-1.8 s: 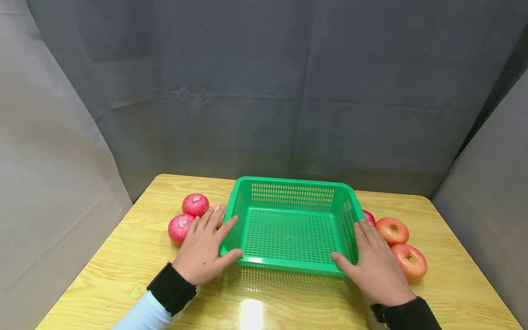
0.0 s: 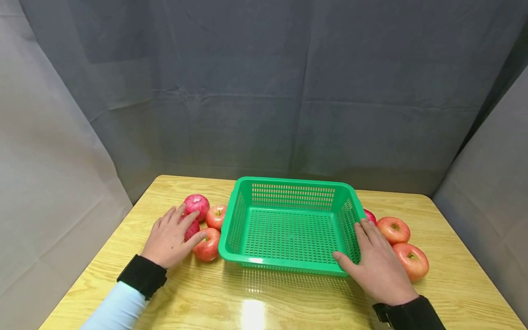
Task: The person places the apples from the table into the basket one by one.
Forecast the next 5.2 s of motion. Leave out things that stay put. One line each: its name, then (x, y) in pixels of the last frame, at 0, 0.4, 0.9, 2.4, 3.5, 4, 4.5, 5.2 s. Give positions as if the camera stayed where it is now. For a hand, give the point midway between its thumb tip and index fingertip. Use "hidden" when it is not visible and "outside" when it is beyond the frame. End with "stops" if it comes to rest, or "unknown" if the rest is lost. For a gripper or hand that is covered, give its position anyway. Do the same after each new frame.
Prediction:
dark red streaked apple: (191, 230) (191, 230) (191, 230) (191, 230) (188, 230) (185, 231) (184, 232) (189, 215)
left hand: (212, 222) (212, 223) (213, 224) (209, 223) (204, 224) (200, 229) (199, 227) (203, 210)

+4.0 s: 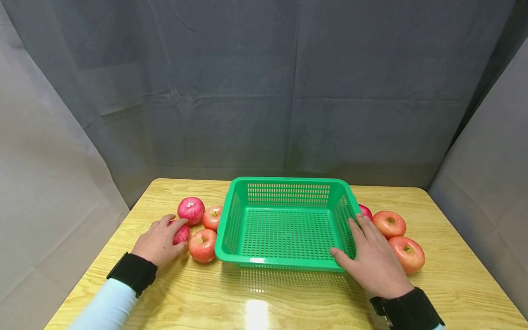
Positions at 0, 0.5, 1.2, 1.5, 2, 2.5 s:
dark red streaked apple: (181, 234) (179, 234) (183, 217) (190, 212) (202, 204) (223, 197)
left hand: (197, 230) (195, 229) (199, 212) (204, 207) (217, 200) (237, 194)

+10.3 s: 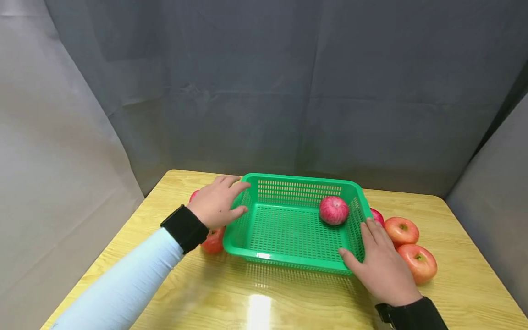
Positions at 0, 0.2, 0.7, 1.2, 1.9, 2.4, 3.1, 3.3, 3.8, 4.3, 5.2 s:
orange-red apple: (213, 242) (213, 242) (213, 242) (213, 242) (217, 238) (218, 240) (218, 239) (216, 239) (211, 213) (227, 198) (266, 191)
left hand: (255, 197) (247, 198) (231, 213) (230, 230) (233, 233) (233, 236) (234, 235) (231, 235) (224, 210) (240, 196) (276, 191)

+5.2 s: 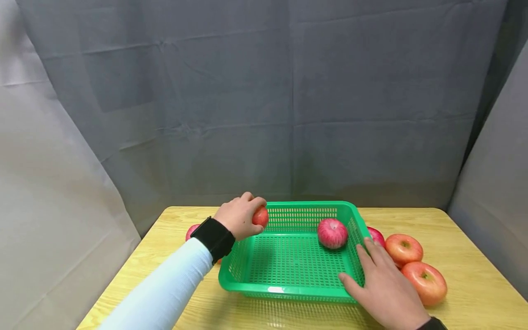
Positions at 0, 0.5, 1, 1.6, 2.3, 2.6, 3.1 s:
orange-red apple: (259, 217) (266, 223) (272, 226) (268, 230) (269, 233) (265, 238) (261, 237)
left hand: (271, 215) (275, 221) (280, 222) (277, 222) (278, 227) (277, 223) (275, 215)

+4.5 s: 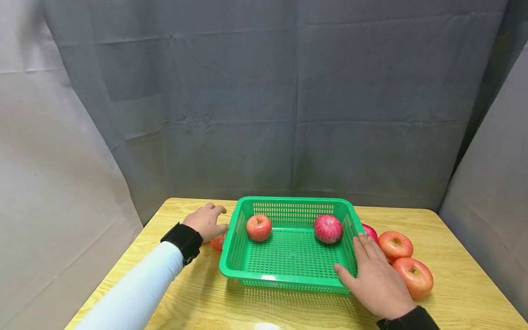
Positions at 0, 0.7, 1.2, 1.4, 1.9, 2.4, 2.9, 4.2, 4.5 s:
orange-red apple: (219, 242) (219, 242) hidden hidden hidden hidden (222, 233) (232, 208) (245, 208)
left hand: (236, 218) (238, 229) (240, 232) (240, 231) (241, 231) (240, 234) (239, 231) (246, 208) (259, 207)

